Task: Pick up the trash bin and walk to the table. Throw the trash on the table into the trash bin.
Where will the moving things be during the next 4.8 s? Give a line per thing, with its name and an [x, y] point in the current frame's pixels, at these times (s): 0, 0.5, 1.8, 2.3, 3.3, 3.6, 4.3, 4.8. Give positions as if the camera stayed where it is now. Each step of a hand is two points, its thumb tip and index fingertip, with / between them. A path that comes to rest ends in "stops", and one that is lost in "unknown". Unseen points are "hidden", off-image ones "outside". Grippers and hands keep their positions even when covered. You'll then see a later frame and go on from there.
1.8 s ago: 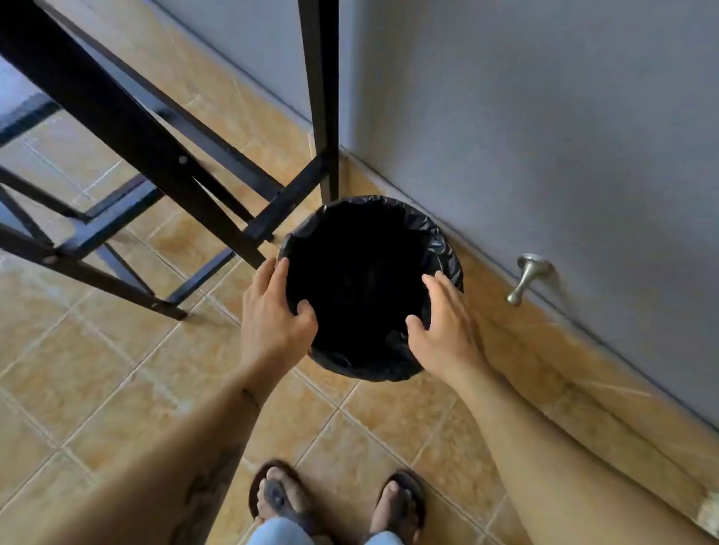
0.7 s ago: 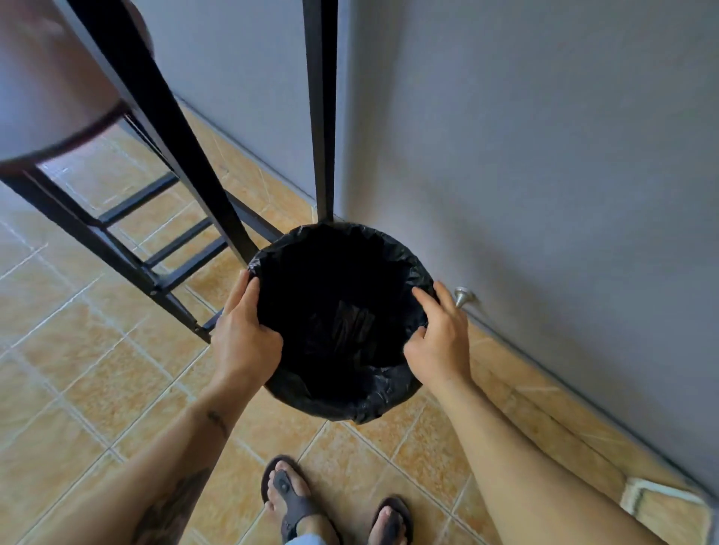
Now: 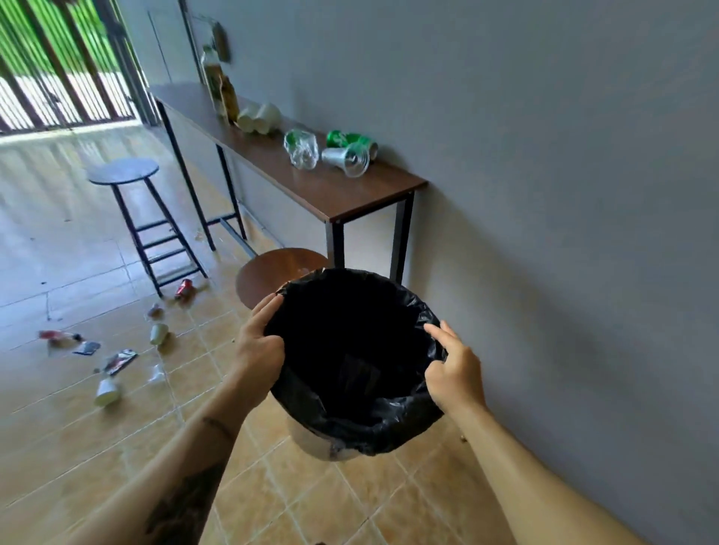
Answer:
trash bin with black liner: [355, 360] [253, 294] [211, 210] [198, 210] [225, 210] [228, 211] [201, 206] [214, 200]
crushed green-label plastic bottle: [301, 148] [301, 148] [291, 136] [202, 143] [223, 202] [221, 204] [198, 198] [211, 194]
clear plastic cup: [346, 158] [346, 158] [346, 158] [346, 158] [335, 151] [318, 148] hidden hidden
left hand: [270, 354]/[287, 295] [163, 268]/[179, 220] [149, 201]/[151, 181] [144, 198]/[152, 180] [173, 198]/[176, 179] [171, 201]/[171, 183] [152, 191]/[155, 176] [170, 185]/[170, 171]
right hand: [444, 371]/[427, 324] [342, 293]/[333, 255] [295, 165]/[296, 149] [216, 167]/[216, 156] [334, 169]/[332, 148] [323, 158]/[318, 143] [218, 176]/[217, 157] [299, 144]/[305, 125]

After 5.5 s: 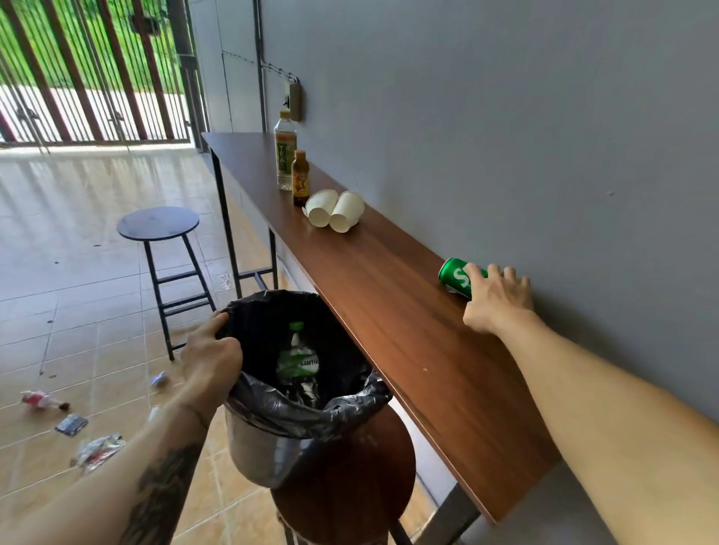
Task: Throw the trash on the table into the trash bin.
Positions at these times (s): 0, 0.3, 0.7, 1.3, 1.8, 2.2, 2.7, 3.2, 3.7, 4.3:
trash bin with black liner: [298, 371] [291, 370] [243, 360] [124, 323] [173, 288] [207, 274] [208, 269] [207, 262] [188, 248] [223, 245]
crushed green-label plastic bottle: [298, 362] [286, 363] [235, 350] [122, 311] [175, 279] [205, 265] [204, 262] [208, 255] [191, 239] [224, 236]
green Sprite can: [463, 278] [446, 268] [273, 279] [126, 344] [164, 304] [196, 286] [195, 279] [197, 271] [183, 260] hidden
pair of white paper cups: [334, 210] [334, 210] [334, 210] [334, 210] [334, 210] [335, 205] [336, 208] [276, 199] [201, 265] [235, 265]
left hand: [230, 351]/[230, 314] [218, 352]/[218, 313] [163, 340]/[170, 302] [49, 294]/[67, 261] [104, 274]/[119, 239] [148, 262]/[163, 237] [158, 255]/[173, 233] [164, 245]/[180, 225] [150, 231]/[167, 213] [179, 228]/[190, 208]
right hand: [473, 308]/[472, 268] [456, 294]/[455, 263] [289, 303]/[279, 266] [148, 294]/[155, 259] [271, 223]/[292, 202] [302, 214]/[330, 196] [307, 217]/[334, 208] [246, 206]/[270, 203] [191, 239]/[209, 221] [286, 183]/[315, 162]

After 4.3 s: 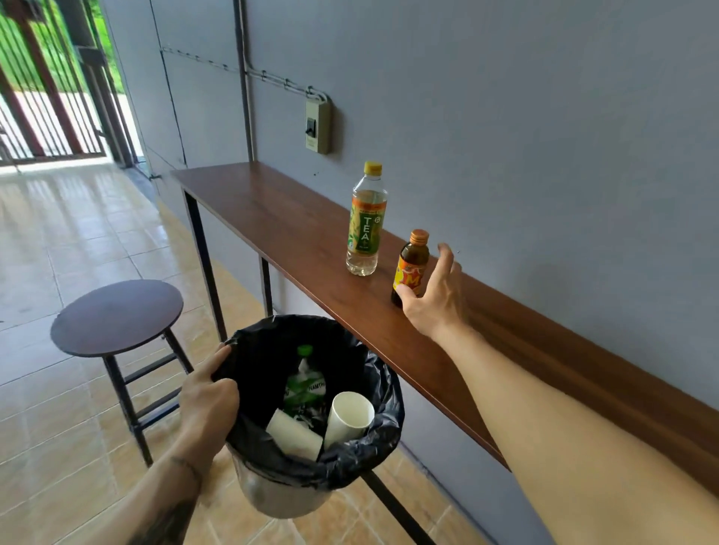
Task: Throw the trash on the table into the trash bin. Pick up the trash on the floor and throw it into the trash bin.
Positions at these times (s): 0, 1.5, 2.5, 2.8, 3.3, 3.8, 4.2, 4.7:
trash bin with black liner: [308, 405] [289, 381] [245, 392] [227, 410] [170, 446] outside outside outside
crushed green-label plastic bottle: [304, 388] [280, 365] [225, 347] [209, 385] [147, 421] outside outside outside
green Sprite can: hidden [283, 406] [238, 425] [223, 431] [184, 462] outside outside outside
pair of white paper cups: [324, 426] [314, 392] [276, 378] [243, 451] [193, 441] outside outside outside
small brown bottle with orange cap: [410, 269] hidden hidden hidden hidden hidden outside outside
tea bottle with yellow cap: [366, 220] [367, 220] [192, 389] [167, 434] [111, 495] outside outside outside
left hand: [226, 395]/[231, 345] [211, 384]/[205, 337] [142, 418]/[131, 365] [113, 444]/[99, 399] outside outside unknown
right hand: [399, 285]/[440, 245] [362, 236]/[398, 208] [186, 404]/[216, 372] [205, 415]/[209, 365] [190, 363]/[195, 321] outside outside outside

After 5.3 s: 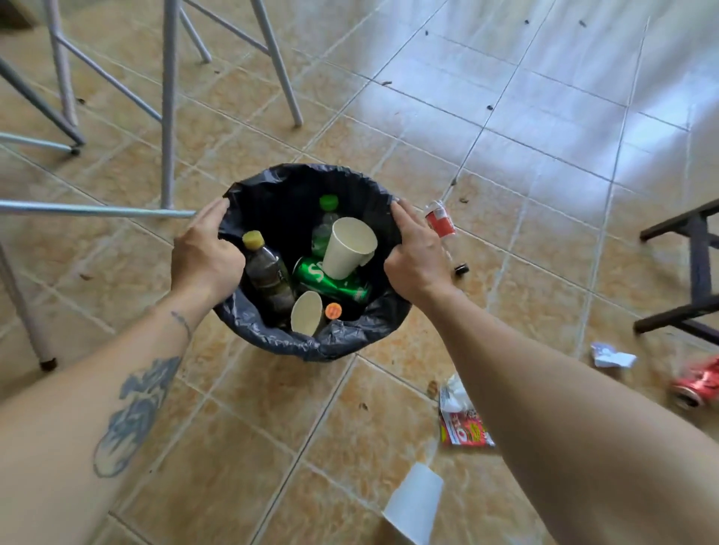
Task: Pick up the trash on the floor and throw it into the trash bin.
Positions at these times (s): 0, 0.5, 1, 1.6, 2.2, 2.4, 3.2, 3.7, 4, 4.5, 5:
pair of white paper cups: [337, 267] [347, 253] stops
white paper cup: [413, 503] [413, 503] [413, 503] [425, 460] [399, 364] [398, 365] [397, 365] [407, 357] [469, 353] [313, 245] [311, 313]
colorful snack wrapper with tissue: [463, 416] [463, 416] [462, 402] [467, 381] [433, 321] [434, 320] [445, 318] [448, 331] [491, 303] [387, 205] [364, 291]
small black packet: [455, 308] [455, 308] [455, 308] [455, 308] [455, 308] [451, 302] [461, 308] [464, 314] [514, 278] [419, 156] [339, 290]
left hand: [218, 241]/[223, 200] [400, 283]/[428, 245] [438, 477]/[455, 437] [413, 478]/[447, 442] [409, 382]/[410, 346] [406, 383]/[413, 348] [409, 382]/[414, 348] [424, 374]/[418, 342] [488, 372]/[478, 331] [333, 244]/[303, 205] [321, 242]/[331, 225]
right hand: [404, 253]/[393, 200] [473, 342]/[467, 310] [447, 443]/[453, 382] [473, 405]/[475, 392] [434, 336]/[438, 332] [440, 336]/[443, 327] [454, 334]/[454, 330] [461, 351]/[460, 346] [498, 319]/[497, 312] [386, 225]/[391, 213] [399, 257]/[399, 230]

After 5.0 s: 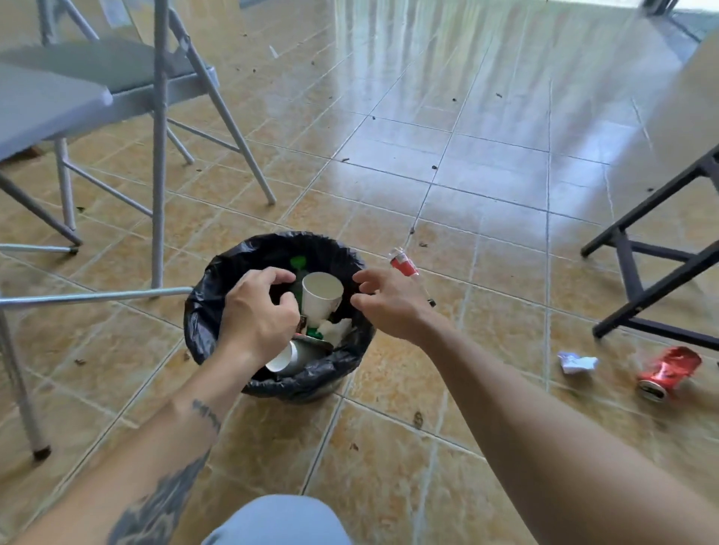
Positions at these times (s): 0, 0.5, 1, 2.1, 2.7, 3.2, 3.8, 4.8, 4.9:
white paper cup: [577, 461] [577, 461] [590, 475] [402, 252] [323, 278] [269, 296] stops
clear plastic cup: outside outside outside [458, 294] [324, 315] stops
red-label bottle with black cap: [406, 267] [406, 267] [406, 267] [406, 267] [406, 267] [406, 267] [406, 267] [414, 268] [422, 274]
dented red soda can: [667, 373] [667, 373] [667, 373] [667, 373] [667, 373] [667, 373] [667, 373] [649, 359] [641, 356]
left hand: [286, 291]/[294, 277] [505, 354]/[514, 351] [613, 494]/[599, 451] [409, 279]/[399, 224] [309, 285]/[311, 263] [536, 300]/[549, 292] [577, 239]/[576, 232] [435, 297]/[432, 287] [441, 298]/[438, 291]
right hand: [352, 294]/[352, 274] [542, 401]/[546, 392] outside [449, 285]/[474, 266] [375, 310]/[397, 273] [621, 357]/[637, 322] outside [634, 365]/[679, 369] [625, 362]/[651, 368]

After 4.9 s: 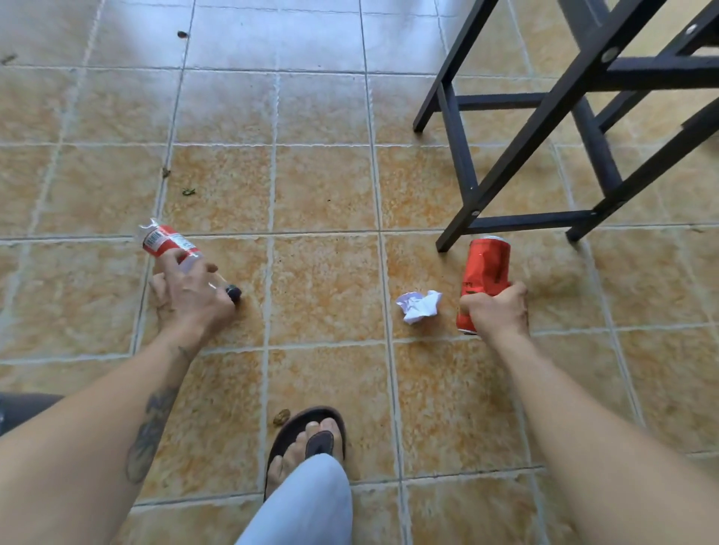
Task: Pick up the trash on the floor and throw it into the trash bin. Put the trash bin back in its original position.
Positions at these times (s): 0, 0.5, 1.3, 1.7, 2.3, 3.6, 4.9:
trash bin with black liner: [17, 410] [17, 410] [17, 410] [17, 410] [17, 410] outside hidden
red-label bottle with black cap: [183, 256] [241, 251] [177, 310] hidden outside hidden hidden
dented red soda can: [483, 281] [389, 308] [342, 308] hidden outside hidden hidden
left hand: [220, 288]/[217, 275] [251, 277]/[239, 248] [186, 365]/[149, 271] unknown
right hand: [464, 302]/[496, 289] [402, 342]/[407, 312] [325, 416]/[367, 314] unknown

